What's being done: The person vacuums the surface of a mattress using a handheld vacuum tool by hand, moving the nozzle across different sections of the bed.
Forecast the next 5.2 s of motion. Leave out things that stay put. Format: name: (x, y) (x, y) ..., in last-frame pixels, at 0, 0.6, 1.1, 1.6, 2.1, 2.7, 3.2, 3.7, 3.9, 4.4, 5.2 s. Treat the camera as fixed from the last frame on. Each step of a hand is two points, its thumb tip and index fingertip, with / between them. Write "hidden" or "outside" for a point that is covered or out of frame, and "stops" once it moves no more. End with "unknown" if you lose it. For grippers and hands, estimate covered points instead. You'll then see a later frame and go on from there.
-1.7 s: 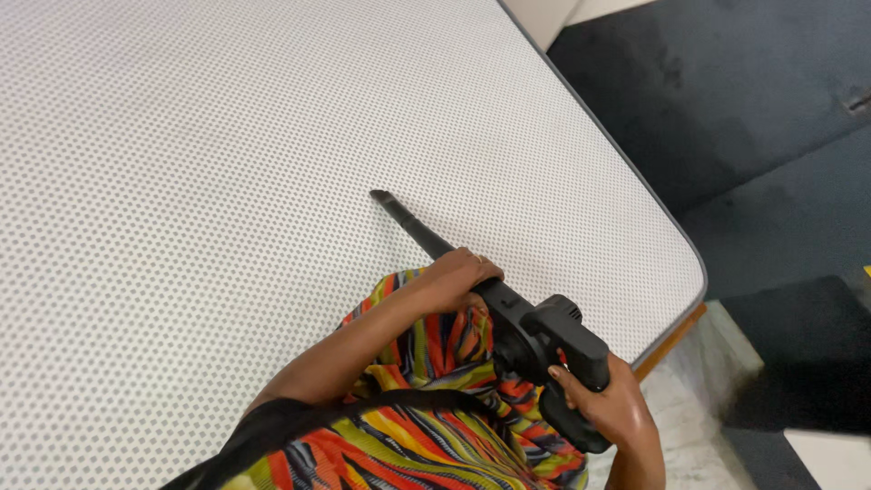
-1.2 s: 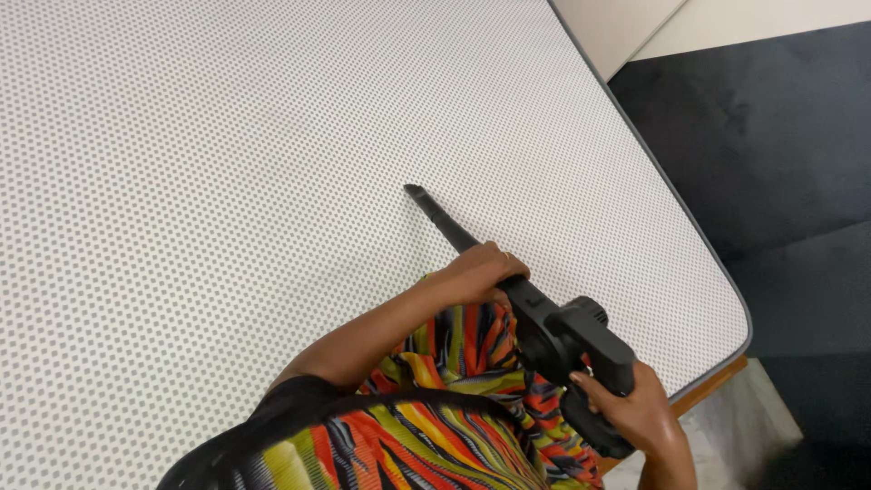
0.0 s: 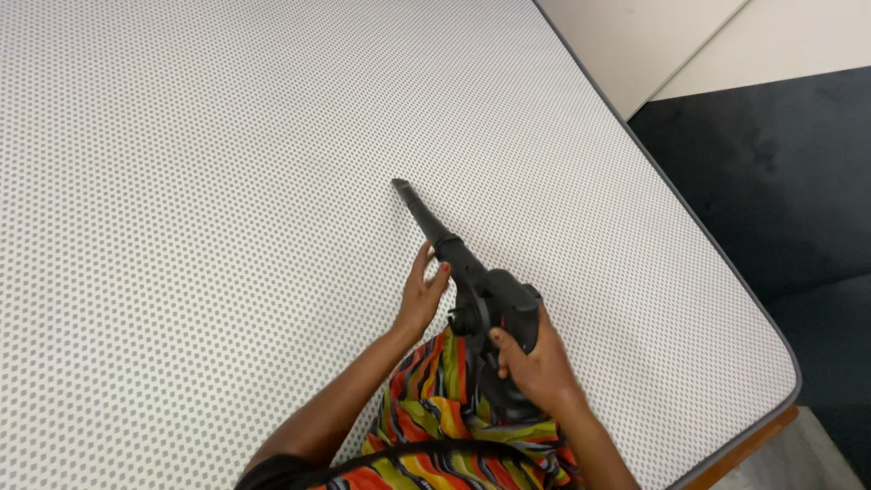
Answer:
black handheld vacuum: (475, 283) (428, 251) (434, 225) (458, 236) (489, 271) (490, 282) (495, 292) (515, 306) (535, 312) (523, 286) (541, 318)
left hand: (450, 267)/(429, 240) (412, 232)/(400, 224) (422, 202)/(409, 195) (445, 214)/(437, 206) (477, 244)/(466, 237) (480, 250)/(471, 243) (491, 259)/(479, 250) (515, 272)/(503, 262) (534, 285)/(512, 261) (518, 263)/(506, 251) (533, 296)/(530, 281)
right hand: (491, 328)/(504, 308) (423, 307)/(446, 282) (437, 273)/(441, 256) (451, 297)/(470, 274) (488, 328)/(501, 306) (482, 323)/(496, 311) (489, 333)/(528, 327) (507, 343)/(538, 342) (537, 352)/(544, 351) (512, 325)/(549, 329) (515, 352)/(554, 356)

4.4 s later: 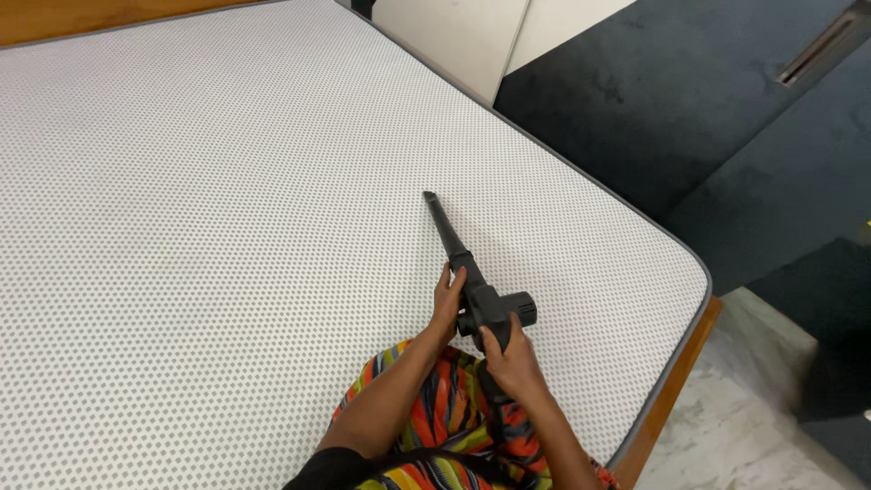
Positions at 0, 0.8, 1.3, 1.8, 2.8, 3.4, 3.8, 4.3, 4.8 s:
black handheld vacuum: (476, 290) (503, 311) (505, 305) (505, 300) (512, 315) (506, 327) (509, 334) (518, 327) (527, 321)
left hand: (464, 272)/(449, 264) (489, 296)/(481, 281) (493, 297)/(485, 281) (492, 297)/(487, 281) (496, 306)/(511, 318) (486, 313)/(508, 335) (488, 317)/(508, 342) (497, 313)/(513, 343) (506, 301)/(523, 327)
right hand: (483, 332)/(515, 316) (495, 356)/(528, 339) (495, 350)/(526, 333) (489, 336)/(520, 323) (498, 351)/(525, 339) (487, 359)/(498, 351) (490, 366)/(501, 360) (498, 358)/(512, 348) (513, 344)/(522, 333)

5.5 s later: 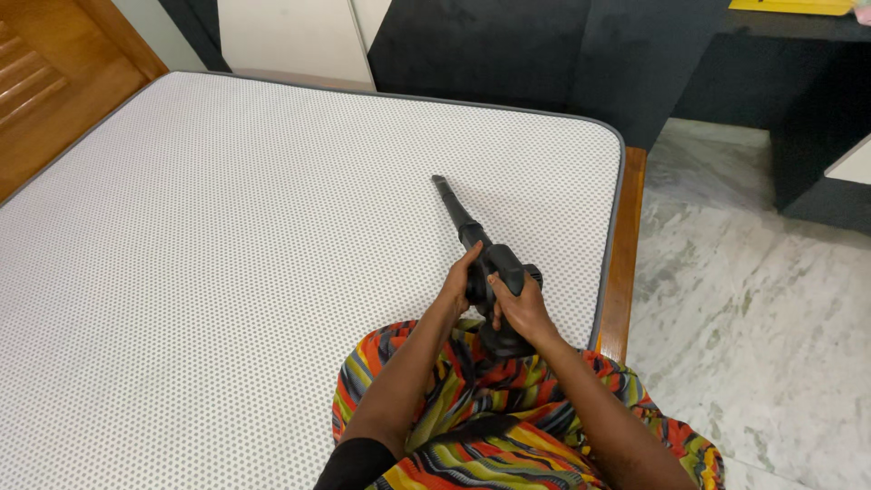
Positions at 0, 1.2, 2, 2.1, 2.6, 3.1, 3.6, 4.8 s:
black handheld vacuum: (486, 259) (488, 263) (498, 271) (502, 283) (506, 273) (515, 268) (520, 285) (529, 290)
left hand: (478, 241)/(497, 254) (471, 244)/(499, 261) (482, 252)/(505, 274) (485, 261)/(509, 280) (490, 253)/(516, 273) (498, 248)/(525, 270) (502, 264)/(528, 281) (510, 265)/(533, 281)
right hand: (489, 279)/(492, 281) (497, 295)/(496, 278) (495, 306)/(510, 288) (498, 319)/(510, 298) (493, 308)/(503, 296) (505, 299)/(514, 292) (505, 324)/(518, 309) (508, 327)/(525, 313)

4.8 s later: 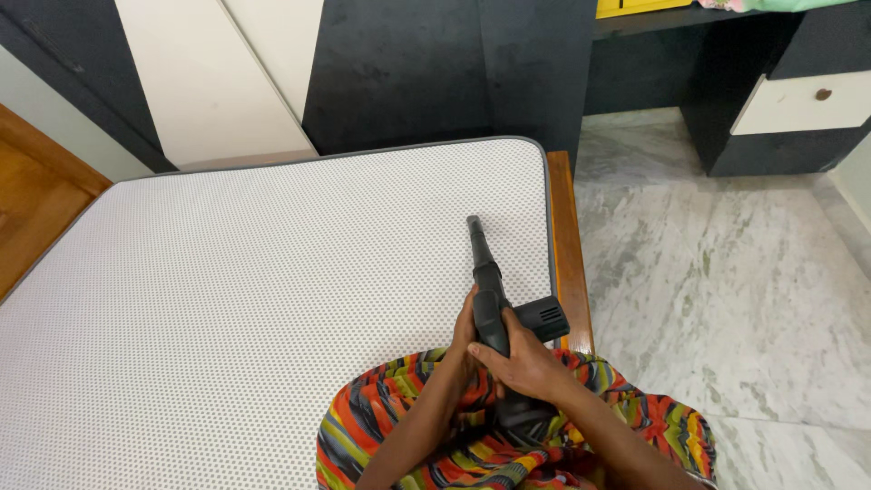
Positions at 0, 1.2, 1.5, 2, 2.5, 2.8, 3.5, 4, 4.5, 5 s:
black handheld vacuum: (491, 306) (509, 312) (507, 298) (513, 306) (518, 316) (516, 312) (500, 305) (488, 291) (480, 296) (476, 310)
left hand: (472, 286)/(498, 297) (488, 293)/(512, 306) (489, 279)/(512, 298) (493, 287)/(517, 303) (496, 291)/(521, 310) (495, 292)/(517, 310) (478, 287)/(505, 303) (467, 275)/(494, 296) (460, 287)/(486, 308) (457, 299)/(487, 311)
right hand: (475, 345)/(489, 328) (485, 351)/(495, 330) (488, 331)/(507, 310) (491, 342)/(499, 327) (495, 356)/(497, 331) (490, 350)/(496, 341) (493, 334)/(487, 318) (494, 314)/(487, 312) (489, 326)/(481, 323) (491, 343)/(484, 342)

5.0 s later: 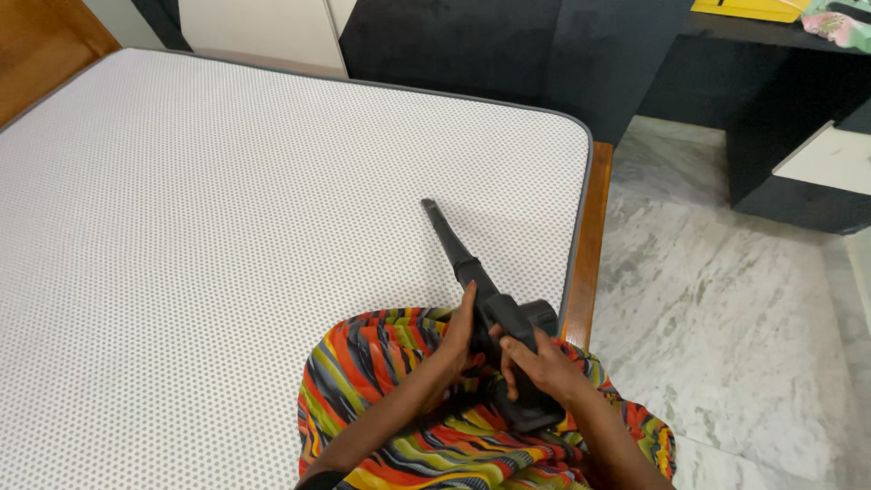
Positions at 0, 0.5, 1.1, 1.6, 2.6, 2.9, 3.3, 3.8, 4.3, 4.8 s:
black handheld vacuum: (489, 299) (472, 301) (473, 284) (460, 264) (460, 272) (433, 246) (423, 254) (431, 247) (391, 235) (362, 224)
left hand: (469, 284)/(495, 302) (453, 283)/(479, 304) (457, 269)/(477, 288) (441, 252)/(466, 268) (436, 263)/(465, 268) (408, 233)/(441, 237) (397, 243)/(433, 237) (407, 226)/(438, 227) (377, 230)/(397, 228) (356, 231)/(363, 223)
right hand: (503, 337)/(491, 333) (489, 338)/(477, 335) (504, 313)/(493, 313) (486, 298)/(479, 290) (528, 343)/(547, 295) (491, 307)/(505, 270) (487, 301)/(494, 273) (483, 284)/(491, 243) (439, 276)/(442, 219) (398, 264)/(390, 206)

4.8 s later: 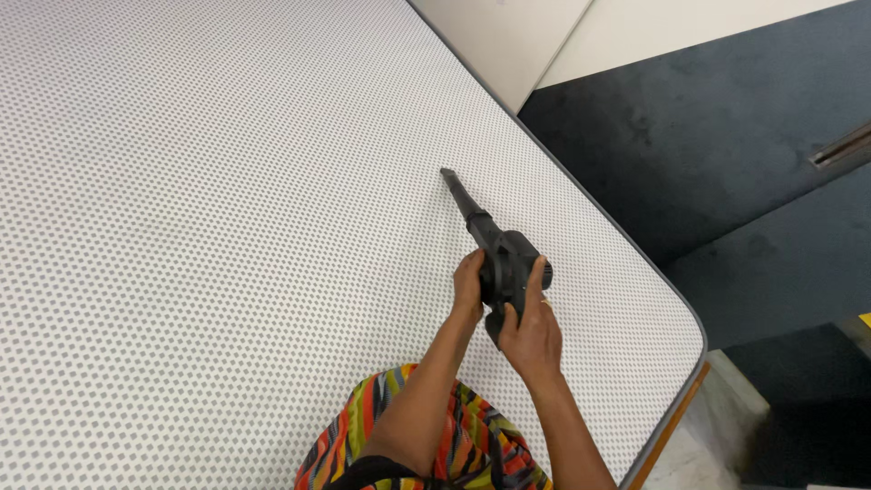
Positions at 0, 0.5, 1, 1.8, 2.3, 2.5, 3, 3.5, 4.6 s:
black handheld vacuum: (498, 253) (494, 257) (498, 262) (461, 249) (467, 251) (453, 253) (445, 244) (437, 239) (437, 252)
left hand: (481, 253)/(487, 251) (473, 260)/(479, 253) (474, 259)/(480, 258) (439, 242)/(451, 247) (442, 239)/(451, 244) (427, 241)/(438, 248) (417, 243)/(430, 240) (414, 237)/(425, 240) (405, 240)/(419, 247)
right hand: (510, 308)/(550, 261) (509, 314)/(549, 265) (519, 319)/(564, 264) (478, 303)/(516, 251) (490, 306)/(532, 250) (471, 311)/(512, 261) (466, 300)/(504, 246) (466, 303)/(497, 242) (492, 302)/(531, 240)

